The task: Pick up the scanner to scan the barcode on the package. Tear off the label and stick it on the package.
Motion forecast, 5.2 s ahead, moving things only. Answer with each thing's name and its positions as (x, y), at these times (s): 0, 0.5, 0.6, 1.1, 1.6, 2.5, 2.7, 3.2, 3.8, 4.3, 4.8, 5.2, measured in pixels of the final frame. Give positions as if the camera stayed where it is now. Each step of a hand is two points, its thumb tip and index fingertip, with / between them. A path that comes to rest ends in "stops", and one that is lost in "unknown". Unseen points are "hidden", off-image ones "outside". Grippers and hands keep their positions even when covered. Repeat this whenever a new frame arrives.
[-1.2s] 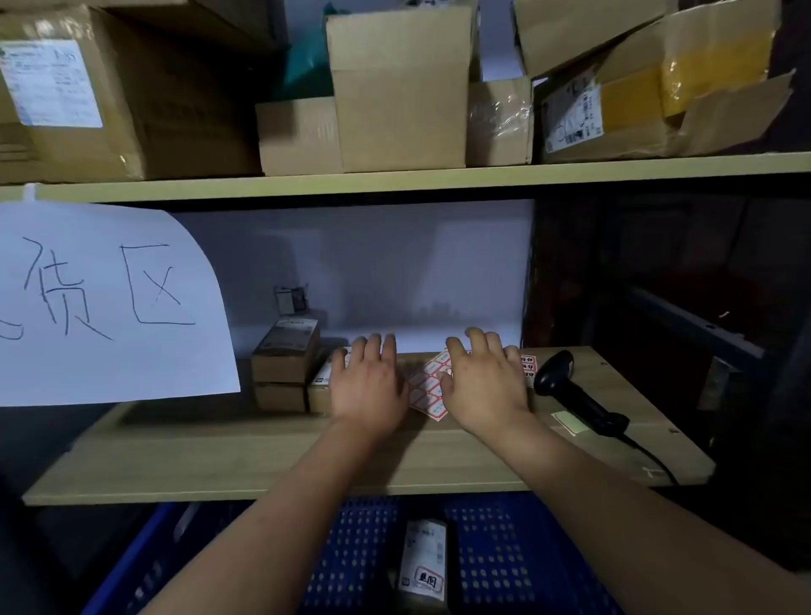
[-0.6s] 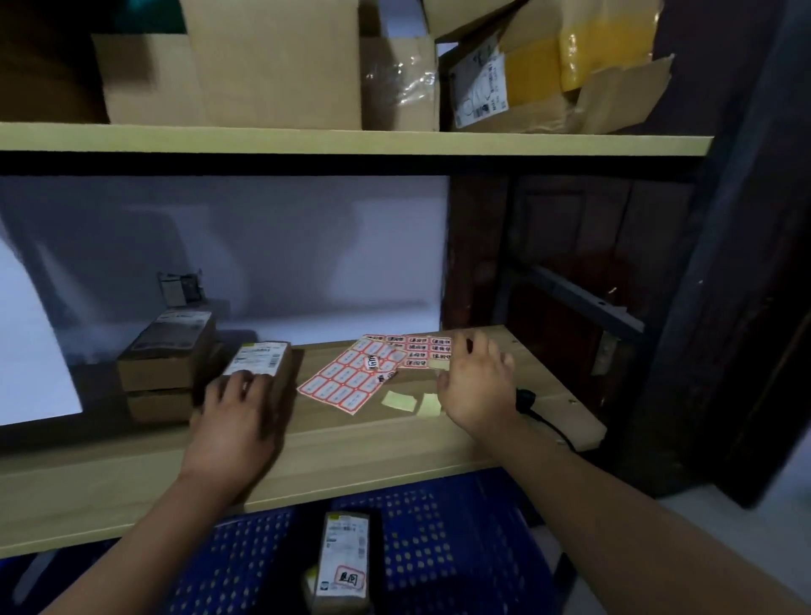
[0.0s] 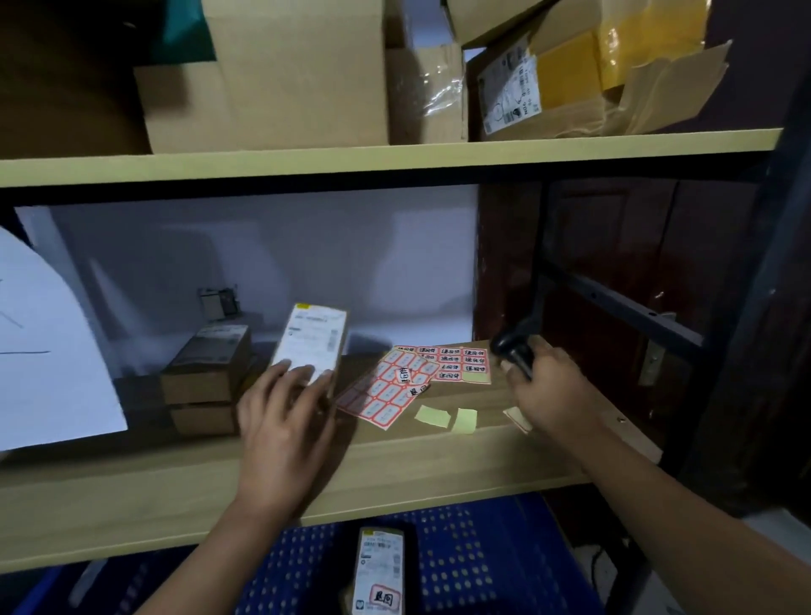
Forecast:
small cardboard package with white shipping label: (308, 353) (340, 339) (337, 339) (341, 339) (335, 363) (298, 391) (301, 389) (300, 392) (302, 392) (300, 394) (301, 376) (289, 370)
black handheld barcode scanner: (520, 351) (395, 339) (389, 336) (399, 339) (489, 369) (539, 393) stops
red-bordered sticker with black writing: (417, 391) (417, 391) (417, 391) (417, 391) (417, 391) (413, 389) (414, 387) (415, 387) (414, 387) (414, 382) (303, 395) (290, 387)
sheet of red-bordered blank labels: (388, 387) (388, 387) (388, 387) (388, 387) (388, 387) (388, 387) (388, 387) (383, 391) (371, 389) (347, 405) stops
left hand: (329, 410)/(322, 378) (366, 390)/(364, 367) (367, 392)/(364, 372) (362, 395)/(363, 374) (358, 420)/(348, 388) (324, 442)/(313, 411) (327, 444)/(316, 412) (329, 448)/(317, 413) (330, 447)/(319, 412) (328, 447)/(317, 412) (330, 440)/(323, 410) (324, 433)/(304, 400)
right hand: (512, 364)/(524, 358) (375, 332)/(384, 364) (365, 329)/(373, 359) (373, 328)/(383, 359) (491, 395)/(505, 359) (424, 380)/(420, 384) (415, 393)/(416, 389) (420, 394)/(420, 383) (422, 387)/(423, 386) (427, 376)/(425, 375) (309, 391)/(331, 382) (299, 383)/(336, 351)

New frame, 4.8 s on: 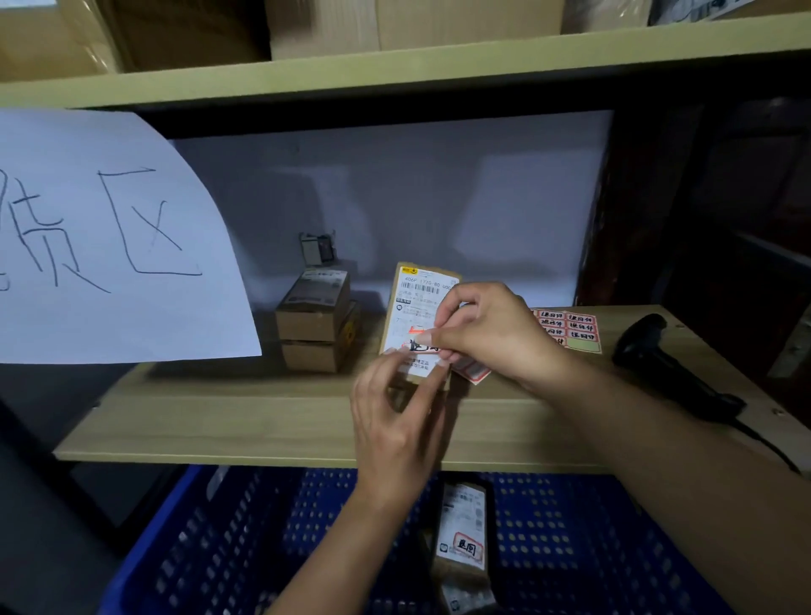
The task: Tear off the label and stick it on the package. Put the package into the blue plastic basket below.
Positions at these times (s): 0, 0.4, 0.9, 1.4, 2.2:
small cardboard package with white shipping label: (419, 322) (412, 314) (422, 326) (434, 346) (480, 590)
red-bordered sticker with black writing: (424, 341) (409, 332) (419, 346) (432, 362) (486, 571)
left hand: (437, 391)/(433, 360) (433, 383)/(418, 347) (435, 390)/(404, 341) (442, 413)/(420, 363) outside/(484, 547)
right hand: (422, 339)/(442, 332) (414, 329)/(447, 302) (431, 351)/(452, 313) (445, 361)/(463, 325) (494, 549)/(481, 557)

